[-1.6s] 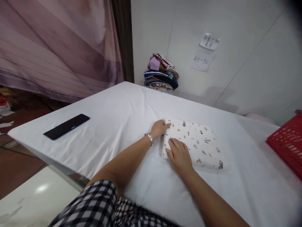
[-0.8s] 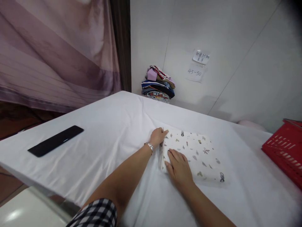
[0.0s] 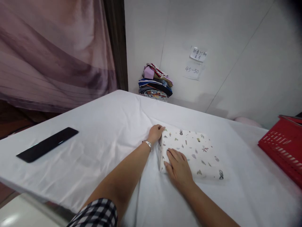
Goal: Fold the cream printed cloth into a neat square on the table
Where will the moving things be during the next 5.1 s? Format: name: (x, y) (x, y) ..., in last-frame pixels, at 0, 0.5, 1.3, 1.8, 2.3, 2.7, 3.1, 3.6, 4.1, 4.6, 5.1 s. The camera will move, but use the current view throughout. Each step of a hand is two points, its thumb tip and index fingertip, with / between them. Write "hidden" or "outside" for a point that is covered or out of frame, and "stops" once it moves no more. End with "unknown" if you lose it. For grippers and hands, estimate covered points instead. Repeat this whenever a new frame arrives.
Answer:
cream printed cloth: (191, 153) (191, 152) (196, 154) (196, 154) (192, 152) (191, 152) (191, 152) (194, 152) (197, 154) (196, 156) (198, 153)
left hand: (164, 127)/(164, 129) (153, 108)/(172, 113) (168, 113)/(196, 124) (167, 113)/(193, 123) (175, 130)/(171, 123) (170, 134)/(168, 127) (167, 130)/(163, 125) (170, 133)/(166, 132) (171, 136)/(168, 138) (164, 132)/(165, 137) (168, 137)/(167, 138)
right hand: (167, 162)/(166, 153) (167, 162)/(165, 153) (166, 162)/(165, 152) (166, 162)/(165, 152) (166, 163)/(165, 152) (166, 162)/(165, 152) (163, 172)/(161, 156) (182, 179)/(173, 169) (189, 187)/(180, 174) (188, 189)/(179, 174) (179, 169)/(175, 159)

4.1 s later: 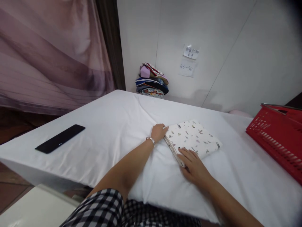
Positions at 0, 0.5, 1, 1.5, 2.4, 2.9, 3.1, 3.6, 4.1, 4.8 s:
cream printed cloth: (191, 139) (190, 141) (191, 138) (192, 138) (192, 138) (193, 137) (192, 136) (189, 144) stops
left hand: (168, 127)/(166, 129) (162, 123)/(163, 128) (166, 128)/(165, 129) (162, 125)/(163, 130) (162, 126)/(163, 129) (163, 124)/(163, 128) (164, 126)/(163, 129) stops
right hand: (185, 166)/(177, 156) (184, 167)/(176, 156) (176, 152)/(172, 144) (165, 135)/(167, 132) (167, 129)/(166, 130) (167, 129)/(166, 130) (165, 130)/(165, 131) (187, 122)/(184, 119) (187, 121)/(185, 123) (182, 125)/(181, 120)

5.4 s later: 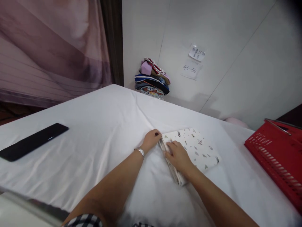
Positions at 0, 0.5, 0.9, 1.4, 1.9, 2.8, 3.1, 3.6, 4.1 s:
cream printed cloth: (192, 152) (192, 151) (191, 151) (189, 152) (188, 152) (187, 153) (185, 151) (185, 152) (191, 153)
left hand: (160, 135)/(161, 137) (161, 135)/(161, 136) (162, 135)/(162, 136) (162, 134)/(163, 135) (164, 136)/(164, 136) (174, 151)/(173, 155) (174, 151)/(173, 154) (169, 141)/(169, 139) (173, 147)/(172, 148)
right hand: (166, 151)/(166, 145) (168, 150)/(168, 149) (168, 149)/(168, 148) (166, 150)/(165, 147) (166, 175)/(166, 160) (190, 171)/(186, 159) (197, 158)/(195, 152) (213, 153)/(215, 149) (208, 142)/(209, 136)

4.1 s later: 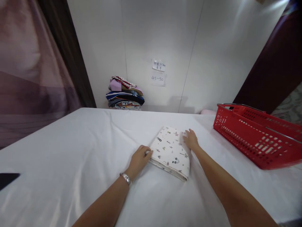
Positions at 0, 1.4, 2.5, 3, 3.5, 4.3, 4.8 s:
cream printed cloth: (171, 151) (176, 154) (175, 159) (176, 158) (177, 158) (173, 158) (173, 157)
left hand: (151, 151)/(152, 153) (159, 157)/(155, 160) (157, 160)/(155, 162) stops
right hand: (184, 136)/(184, 131) (160, 167)/(158, 172) (163, 132)/(163, 131) (167, 130)/(164, 132) (167, 131)/(165, 132) (159, 129)/(159, 128) (159, 131)/(158, 129)

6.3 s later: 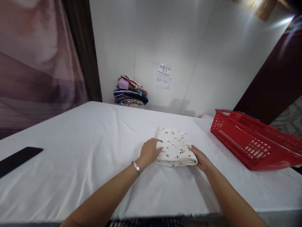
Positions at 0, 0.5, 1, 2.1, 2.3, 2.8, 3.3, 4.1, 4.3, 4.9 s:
cream printed cloth: (174, 146) (173, 142) (180, 142) (147, 141) stops
left hand: (163, 148)/(160, 142) (176, 158)/(182, 146) (184, 157)/(188, 141) (132, 138)/(126, 132) (131, 138)/(125, 133) (131, 145)/(130, 139) (141, 151)/(142, 150) (144, 152)/(145, 154) stops
right hand: (188, 147)/(191, 145) (188, 146)/(188, 143) (195, 136)/(183, 138) (171, 143)/(172, 139) (173, 142)/(173, 141) (172, 145)/(171, 141) (171, 146)/(169, 141) (166, 150)/(162, 148) stops

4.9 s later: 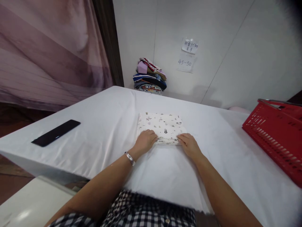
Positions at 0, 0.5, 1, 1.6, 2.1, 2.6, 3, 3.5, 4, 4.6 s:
left hand: (157, 137)/(157, 141) (157, 136)/(156, 139) (157, 137)/(156, 141) (157, 140)/(156, 142) (157, 138)/(156, 141) (157, 139)/(156, 143) (157, 141)/(157, 142) (157, 140)/(156, 143) (144, 138)/(141, 143) (162, 147)/(164, 137)

